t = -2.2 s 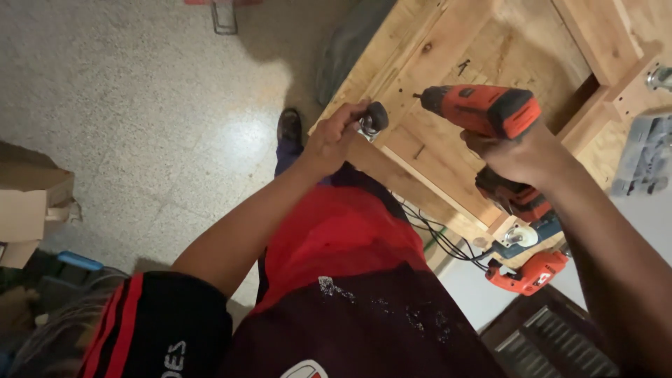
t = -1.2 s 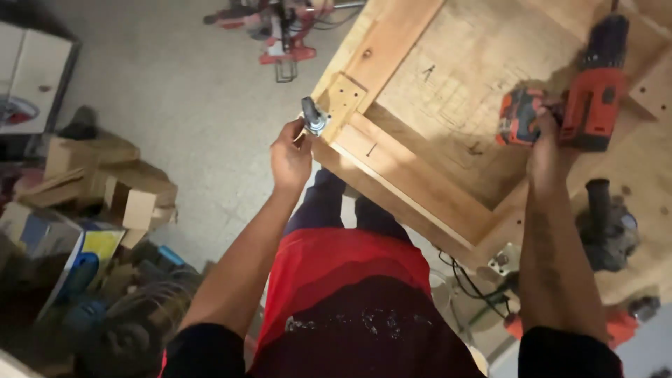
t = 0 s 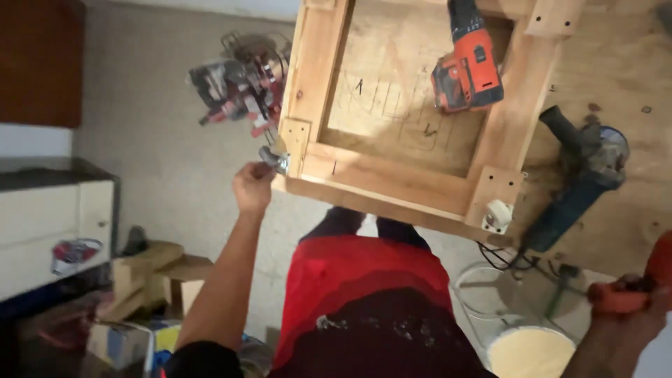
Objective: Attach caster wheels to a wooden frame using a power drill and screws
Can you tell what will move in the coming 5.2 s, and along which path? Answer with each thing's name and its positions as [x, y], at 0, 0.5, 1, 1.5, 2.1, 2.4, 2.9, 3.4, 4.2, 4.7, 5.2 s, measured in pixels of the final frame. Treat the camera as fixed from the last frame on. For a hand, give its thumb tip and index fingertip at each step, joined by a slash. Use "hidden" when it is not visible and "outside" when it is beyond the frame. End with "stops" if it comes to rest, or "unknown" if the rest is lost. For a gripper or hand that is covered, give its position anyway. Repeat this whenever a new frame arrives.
orange corded drill: [656, 268] [399, 225] [244, 181] [234, 180] [234, 177] [233, 179] [236, 177] [217, 182] [218, 189] [227, 185] [222, 183]
dark swivel caster wheel: [274, 160] [272, 143] [272, 143] [272, 143] [272, 143] [272, 143] [272, 143] [272, 143] hidden hidden hidden
left hand: [275, 173]/[270, 167] [247, 161]/[253, 156] [241, 200]/[243, 155] [235, 199]/[227, 150] [233, 197]/[216, 152] [233, 195]/[216, 151] [232, 196]/[218, 148] [197, 194]/[200, 170] [194, 196]/[194, 193] [201, 202]/[197, 182] [198, 198]/[191, 181]
right hand: [660, 293]/[642, 280] [403, 283]/[427, 234] [230, 215]/[242, 171] [223, 214]/[232, 186] [228, 211]/[236, 184] [223, 212]/[232, 180] [225, 210]/[239, 175] [219, 214]/[229, 175] [228, 220]/[232, 179] [238, 216]/[244, 160] [236, 210]/[234, 160]

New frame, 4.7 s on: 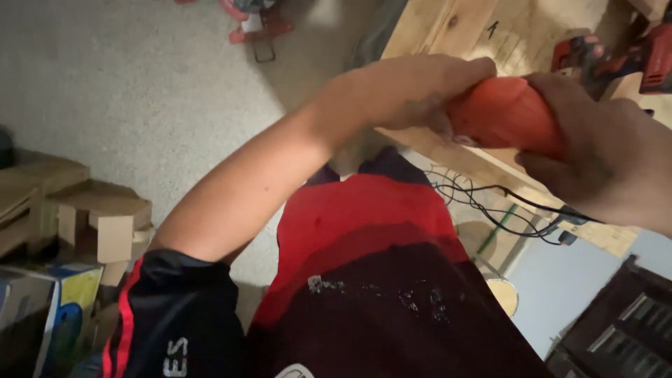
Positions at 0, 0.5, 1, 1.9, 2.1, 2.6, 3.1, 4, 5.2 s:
orange corded drill: [504, 113] [487, 110] [485, 108] [466, 111] [469, 111] [458, 116] [472, 107] [533, 54] [492, 78]
left hand: [446, 131]/[477, 101] [429, 125]/[460, 99] [429, 128]/[459, 95] [435, 127]/[446, 102] [431, 131]/[443, 101] [418, 128]/[442, 109] [426, 123]/[450, 81] [455, 121]/[454, 116] [442, 134]/[446, 121]
right hand: [526, 158]/[532, 84] [510, 149]/[507, 81] [509, 149]/[506, 83] [496, 149]/[483, 96] [493, 158]/[486, 99] [489, 163]/[482, 106] [494, 159]/[491, 101] [585, 96]/[586, 19] [534, 107]/[503, 57]

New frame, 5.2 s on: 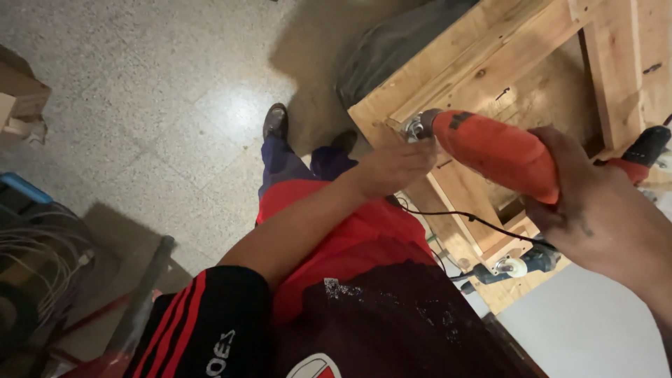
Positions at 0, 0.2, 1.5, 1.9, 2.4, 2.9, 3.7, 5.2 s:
orange and black cordless drill: [633, 163] [633, 163] [633, 163] [633, 163] [633, 163] [599, 167] [512, 190] [499, 152]
orange corded drill: [494, 150] [496, 145] [522, 317] [524, 292] [501, 294] stops
small dark screw: hidden hidden hidden hidden [425, 114] [432, 115] [442, 116] [426, 104]
left hand: [424, 176]/[433, 166] [423, 170]/[434, 159] [422, 157]/[422, 150] [432, 158]/[426, 147] [421, 122]/[423, 108] [411, 112]/[417, 108] [423, 123]/[433, 115] [399, 118]/[393, 118]
right hand: [531, 204]/[525, 145] [534, 202]/[528, 144] [521, 335]/[519, 327] [521, 311]/[520, 296] [573, 277]/[576, 288] [559, 159]/[587, 160] [478, 205]/[492, 197] [477, 179]/[485, 178]

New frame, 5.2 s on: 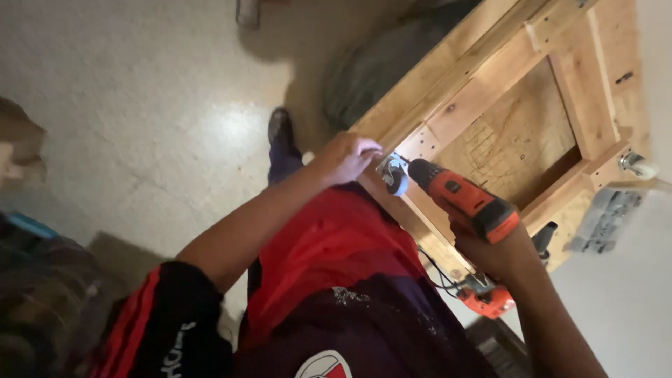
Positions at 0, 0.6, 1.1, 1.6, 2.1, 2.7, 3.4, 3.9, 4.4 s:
orange and black cordless drill: [467, 202] [455, 201] [454, 196] [458, 187] [467, 190] [464, 195] [462, 198] [464, 194] [477, 200]
left hand: [378, 156]/[373, 155] [360, 179]/[381, 155] [361, 181]/[382, 158] [362, 177]/[384, 155] [397, 140]/[410, 140] [389, 159]/[418, 130] [389, 152]/[408, 142] [393, 156]/[416, 141] [394, 170]/[409, 156]
right hand: [448, 228]/[456, 224] [451, 216]/[463, 219] [449, 213]/[463, 214] [445, 209]/[446, 200] [452, 212]/[473, 221] [447, 216]/[453, 220] [444, 219]/[437, 193] [457, 229]/[445, 188] [459, 231]/[455, 217]

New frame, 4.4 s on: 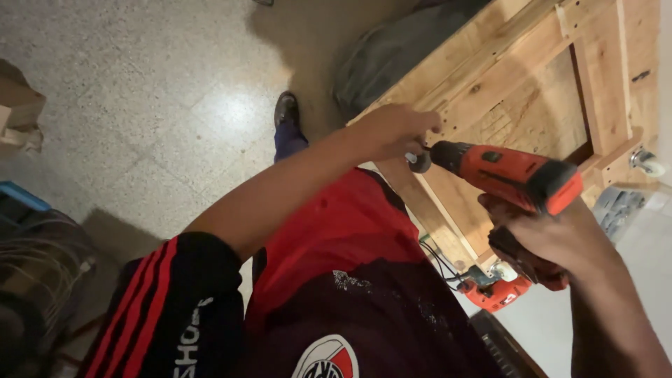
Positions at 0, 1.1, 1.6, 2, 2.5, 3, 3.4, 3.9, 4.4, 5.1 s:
orange and black cordless drill: [509, 173] [469, 180] [451, 180] [451, 171] [460, 191] [462, 192] [464, 196] [457, 174] [564, 189] [512, 333]
dark swivel caster wheel: [418, 160] [413, 148] [413, 142] [418, 143] [415, 146] stops
left hand: [418, 145]/[436, 130] [408, 142]/[409, 138] [399, 138]/[406, 133] [397, 146]/[395, 145] [390, 144]/[390, 144] [390, 146]/[393, 140] [388, 146]/[392, 140] [391, 142]/[397, 142] [385, 185]/[378, 187] [489, 179]/[484, 180]
right hand: [490, 203]/[484, 190] [467, 219]/[453, 191] [449, 209]/[461, 216] [439, 199]/[450, 210] [454, 207]/[453, 180] [472, 200]/[465, 191] [479, 199]/[476, 193] [478, 184]/[474, 181] [543, 218]/[538, 182] [490, 328]/[481, 329]

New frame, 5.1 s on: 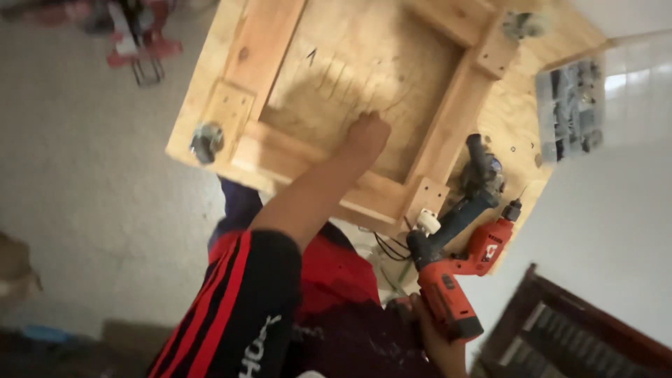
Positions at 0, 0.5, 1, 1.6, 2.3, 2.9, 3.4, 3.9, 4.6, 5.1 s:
orange and black cordless drill: [444, 294] [430, 263] [375, 246] [336, 236] [342, 227] [298, 231] [263, 205] [236, 187] [213, 182] [263, 197]
small dark screw: hidden [374, 157] [313, 172] [216, 196] [202, 188] [209, 177] [213, 157] [217, 160] [205, 158] [242, 164]
left hand: [375, 133]/[375, 136] [373, 160]/[378, 160] [212, 176]/[216, 167] [218, 198]/[223, 188] [201, 184]/[207, 178] [209, 168]/[207, 172] [216, 156]/[220, 162] [212, 157]/[214, 164] [183, 174]/[183, 180] [178, 182]/[172, 190]
right hand: [413, 298]/[408, 304] [396, 271]/[402, 271] [353, 247]/[360, 239] [313, 245]/[316, 218] [338, 216]/[338, 204] [298, 224]/[297, 214] [273, 219]/[270, 213] [233, 203]/[237, 198] [204, 203]/[211, 191] [251, 215]/[263, 197]

